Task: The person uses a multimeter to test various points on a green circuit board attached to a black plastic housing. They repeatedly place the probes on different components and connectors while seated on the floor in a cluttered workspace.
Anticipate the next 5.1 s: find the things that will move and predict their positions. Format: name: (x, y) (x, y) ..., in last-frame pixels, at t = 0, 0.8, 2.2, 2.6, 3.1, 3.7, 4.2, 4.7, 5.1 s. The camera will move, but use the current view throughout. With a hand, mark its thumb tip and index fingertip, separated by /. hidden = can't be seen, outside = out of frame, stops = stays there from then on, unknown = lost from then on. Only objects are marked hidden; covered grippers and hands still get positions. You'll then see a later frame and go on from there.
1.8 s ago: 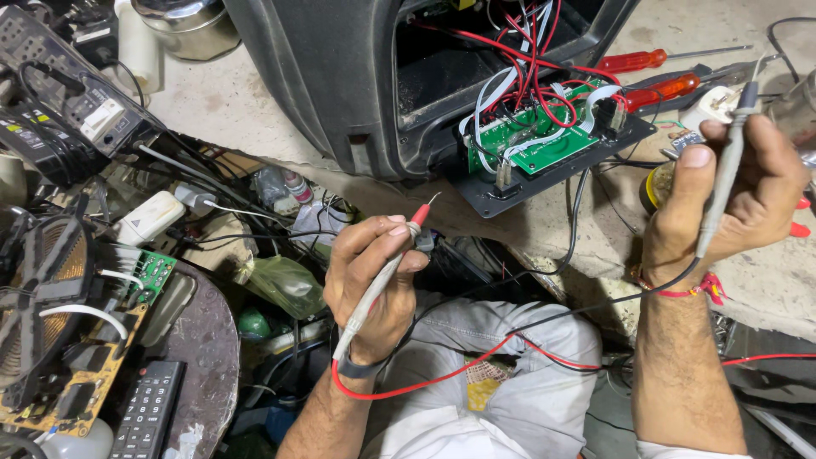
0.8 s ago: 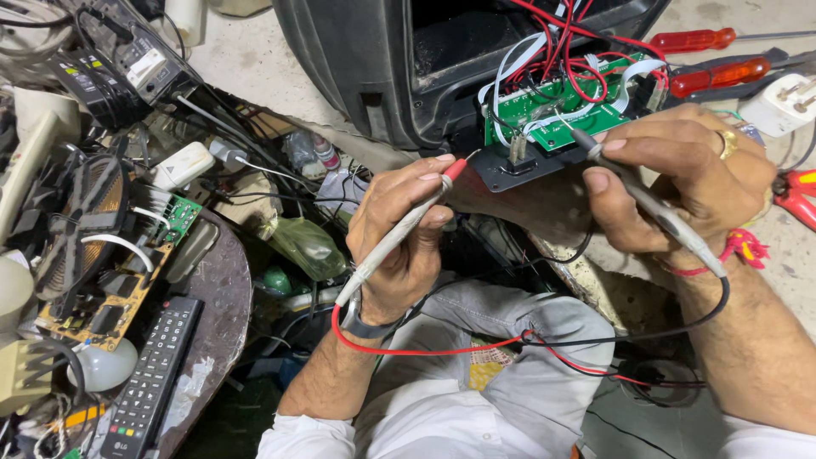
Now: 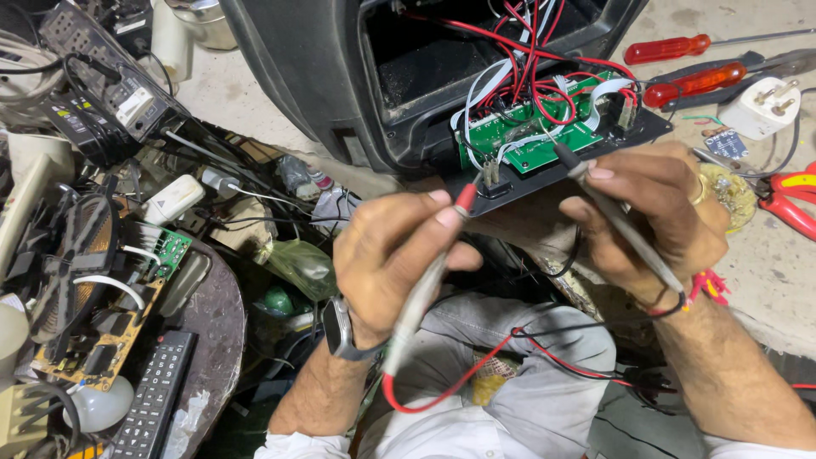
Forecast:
gray multimeter probe with red tip and lead: (425, 286) (516, 322) (654, 204) (640, 214) (633, 214) (625, 212) (571, 225) (588, 204) (577, 209)
gray multimeter probe with black tip and lead: (620, 218) (506, 386) (356, 255) (387, 246) (400, 220) (414, 224) (421, 221) (424, 225) (425, 229)
left hand: (485, 245)/(457, 215) (474, 304)/(463, 265) (410, 233)/(387, 218) (421, 236)/(413, 202) (443, 214)/(431, 183) (461, 210)/(443, 179) (472, 209)/(451, 176) stops
right hand: (555, 206)/(591, 178) (483, 349)/(482, 321) (617, 216)/(664, 208) (599, 216)/(645, 215) (594, 225)/(637, 214) (588, 217)/(634, 209) (547, 216)/(573, 218) (561, 191)/(593, 194) (552, 196)/(581, 199)

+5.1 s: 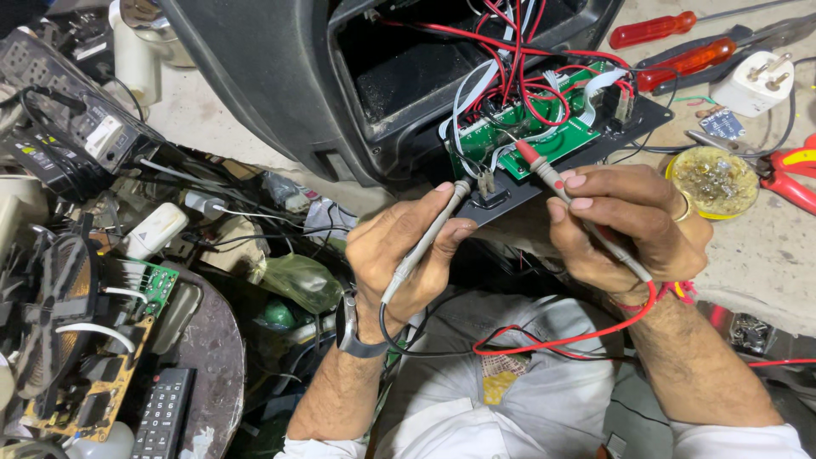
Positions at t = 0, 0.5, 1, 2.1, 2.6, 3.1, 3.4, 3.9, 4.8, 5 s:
gray multimeter probe with red tip and lead: (581, 209) (577, 207) (572, 202) (569, 205) (571, 197) (571, 199) (568, 198) (566, 199) (549, 203) (548, 203)
gray multimeter probe with black tip and lead: (423, 244) (428, 241) (427, 241) (414, 245) (428, 239) (426, 238) (425, 239) (426, 241) (366, 210) (381, 211)
left hand: (471, 222)/(448, 187) (466, 211)/(449, 184) (464, 207)/(448, 181) (439, 214)/(431, 194) (459, 205)/(447, 182) (458, 204)/(446, 183) (459, 205)/(447, 184) (460, 205)/(448, 184) (384, 208)/(373, 189) (398, 211)/(385, 189)
right hand: (553, 197)/(586, 200) (549, 196)/(575, 198) (544, 193)/(570, 198) (541, 208)/(561, 200) (543, 195)/(566, 192) (542, 188)/(570, 191) (543, 190)/(569, 191) (539, 192)/(560, 192) (527, 205)/(547, 205) (532, 205)/(550, 208)

